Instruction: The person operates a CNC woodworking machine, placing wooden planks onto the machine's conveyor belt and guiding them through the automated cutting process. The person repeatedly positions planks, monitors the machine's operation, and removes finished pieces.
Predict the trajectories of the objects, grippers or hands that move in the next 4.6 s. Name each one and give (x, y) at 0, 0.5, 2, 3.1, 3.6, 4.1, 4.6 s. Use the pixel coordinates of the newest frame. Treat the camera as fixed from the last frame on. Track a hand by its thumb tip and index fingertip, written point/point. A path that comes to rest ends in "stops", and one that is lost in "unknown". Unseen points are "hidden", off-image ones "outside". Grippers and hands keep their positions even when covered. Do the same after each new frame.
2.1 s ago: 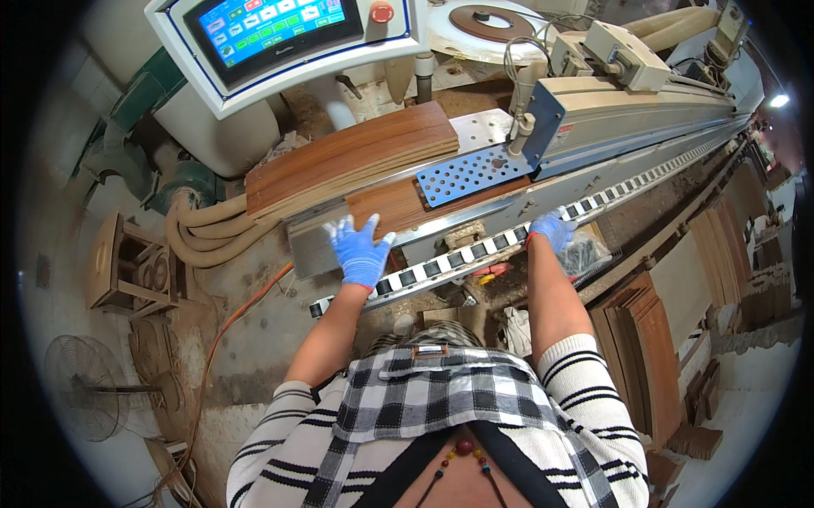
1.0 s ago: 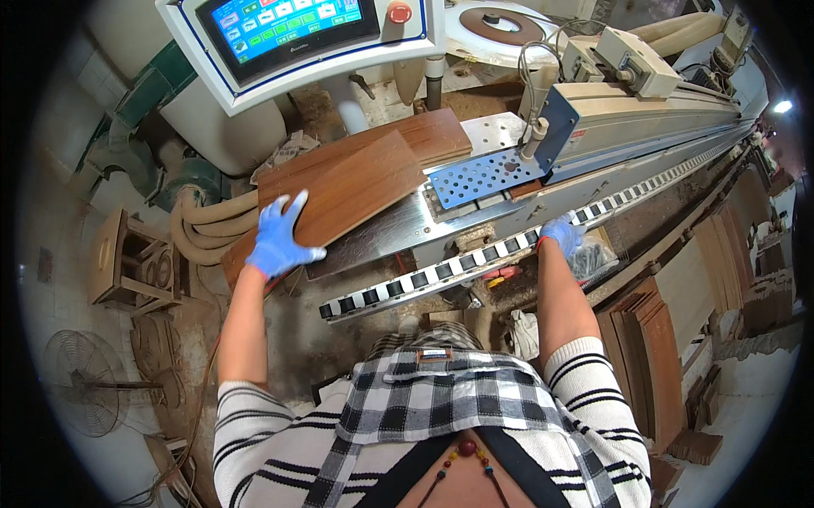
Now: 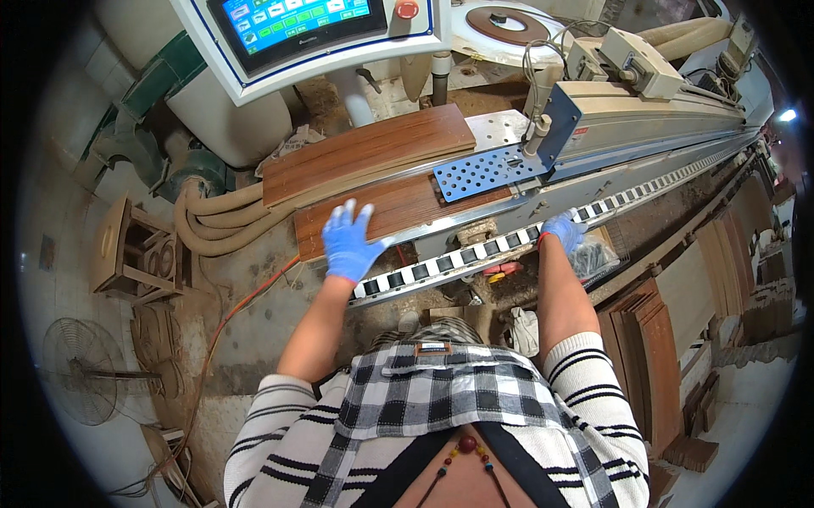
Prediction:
brown wooden plank: (401, 206) (400, 206) (404, 205) (472, 198) (472, 198) hidden hidden
brown wooden plank: (366, 147) (366, 147) (366, 147) (366, 147) (368, 145) (333, 225) (391, 228)
left hand: (388, 240)/(366, 207) (334, 254)/(309, 235) (332, 254)/(308, 236) (381, 184)/(368, 148) (369, 181)/(363, 124) (321, 274)/(303, 209) (396, 255)/(388, 209)

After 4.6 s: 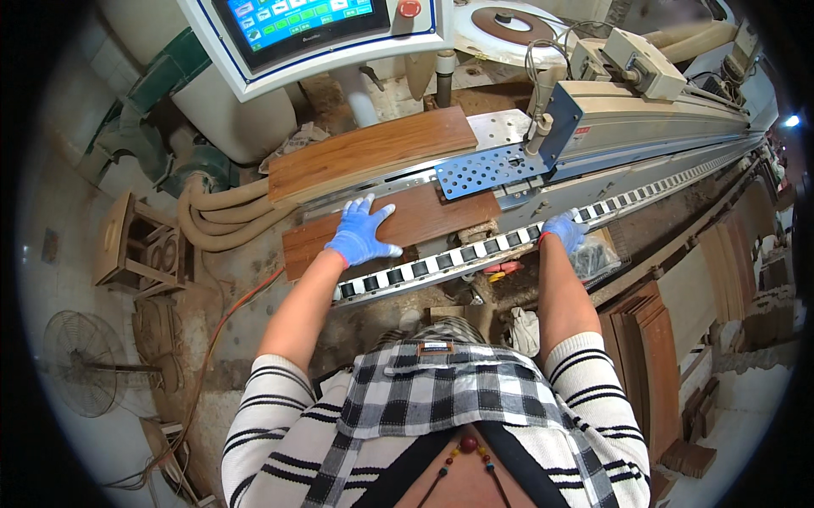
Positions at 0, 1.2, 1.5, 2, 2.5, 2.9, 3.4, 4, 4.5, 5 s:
brown wooden plank: (392, 225) (401, 203) (401, 203) (402, 204) (421, 201) (447, 197) (489, 198) (489, 198) hidden hidden
brown wooden plank: (369, 149) (369, 149) (369, 149) (369, 149) (369, 149) (369, 149) (373, 147) (348, 170) (362, 240) (399, 204)
left hand: (397, 252)/(390, 206) (326, 252)/(308, 233) unknown

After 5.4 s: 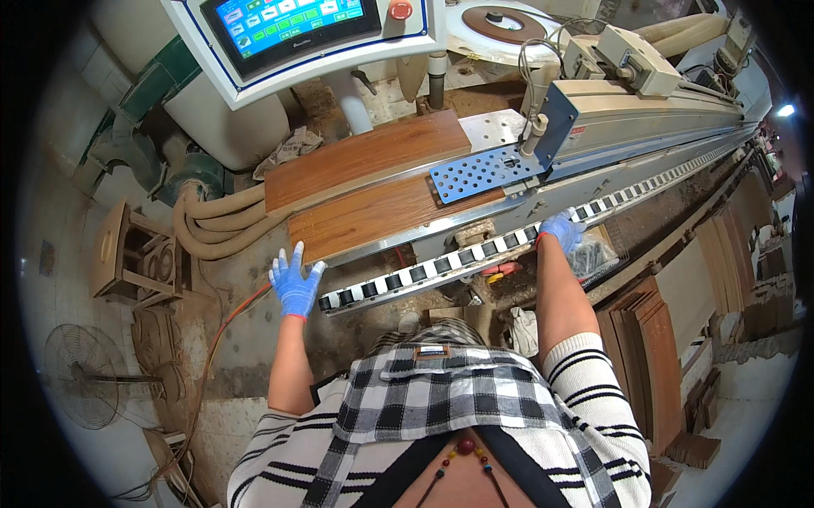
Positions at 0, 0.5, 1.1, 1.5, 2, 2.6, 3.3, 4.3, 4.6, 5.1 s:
brown wooden plank: (394, 208) (395, 209) (396, 209) (404, 208) (423, 202) (464, 199) (464, 199) hidden hidden hidden
brown wooden plank: (364, 155) (364, 155) (364, 155) (364, 155) (364, 155) (364, 155) (351, 171) (395, 211) stops
left hand: (324, 265)/(299, 243) (320, 261)/(299, 244) (319, 261)/(299, 245) (329, 257)/(311, 243) (352, 249)/(336, 236) (370, 190)/(357, 154) (353, 208)/(336, 150) (398, 235)/(389, 200) (353, 252)/(327, 223) (330, 258)/(303, 239)

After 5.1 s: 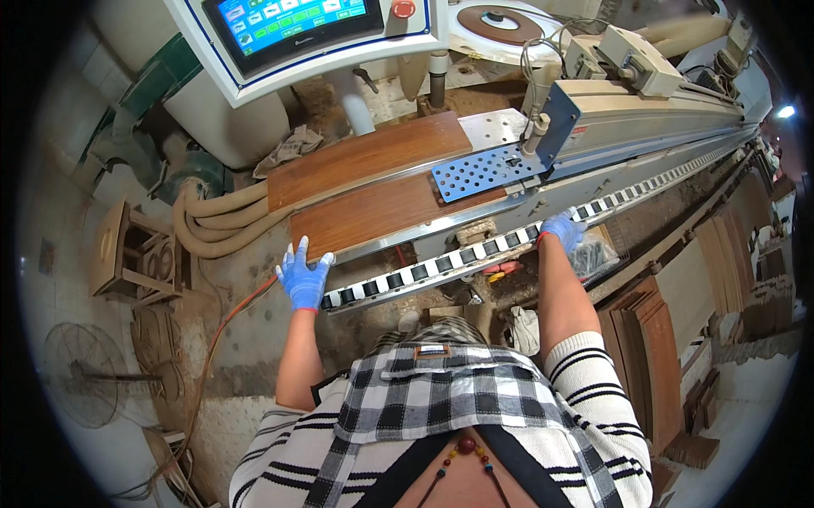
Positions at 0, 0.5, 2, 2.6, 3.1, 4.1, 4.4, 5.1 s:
brown wooden plank: (397, 207) (397, 208) (448, 193) (504, 179) (504, 179) hidden hidden hidden
brown wooden plank: (368, 156) (368, 156) (368, 156) (371, 155) (323, 211) (397, 206) stops
left hand: (331, 257)/(303, 238) (329, 258)/(302, 239) (398, 229)/(377, 210) (361, 189)/(353, 135) (310, 266)/(288, 207) (345, 254)/(319, 225) (323, 258)/(301, 238) (322, 259)/(300, 240)

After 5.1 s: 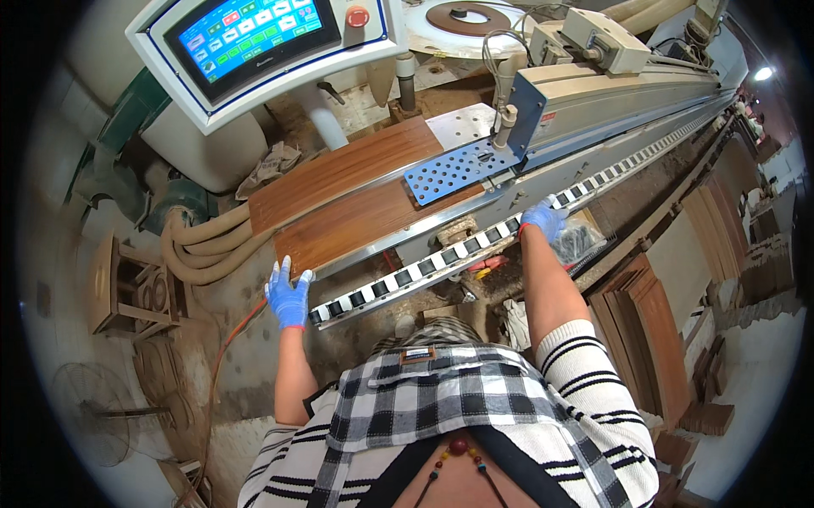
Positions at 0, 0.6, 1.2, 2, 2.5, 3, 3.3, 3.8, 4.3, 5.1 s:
brown wooden plank: (379, 213) (383, 212) (396, 207) (456, 195) (456, 195) hidden hidden hidden hidden hidden
brown wooden plank: (343, 170) (343, 170) (343, 170) (347, 168) (333, 187) (338, 250) (370, 219) (375, 215) stops
left hand: (308, 274)/(286, 258) (316, 270)/(294, 253) (333, 262)/(312, 246) (336, 208)/(320, 157) (331, 225)/(307, 173) (327, 295)/(308, 237) (364, 251)/(351, 219) (319, 269)/(289, 245) (315, 272)/(286, 255) (313, 272)/(285, 255)

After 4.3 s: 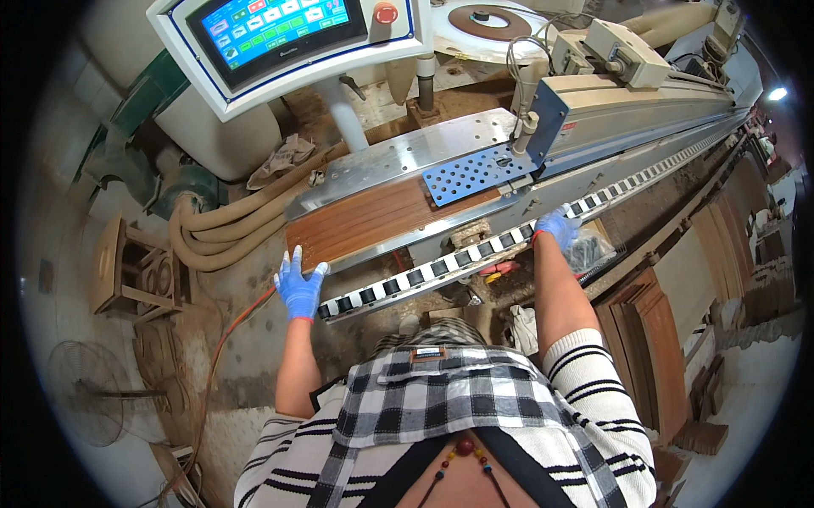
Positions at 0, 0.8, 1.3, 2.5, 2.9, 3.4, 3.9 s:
brown wooden plank: (390, 213) (391, 214) (391, 212) (423, 207) (451, 199) (500, 194) (500, 194)
left hand: (325, 266)/(297, 247) (323, 266)/(296, 248) (323, 266)/(296, 247) (366, 251)/(339, 229) (427, 234)/(406, 201) (606, 294)/(600, 274) (650, 287)/(636, 281)
right hand: (565, 205)/(577, 223) (564, 204)/(577, 223) (564, 205)/(579, 223) (565, 205)/(578, 223) (579, 265)/(586, 261) (658, 454)/(661, 455) (673, 418)/(665, 414)

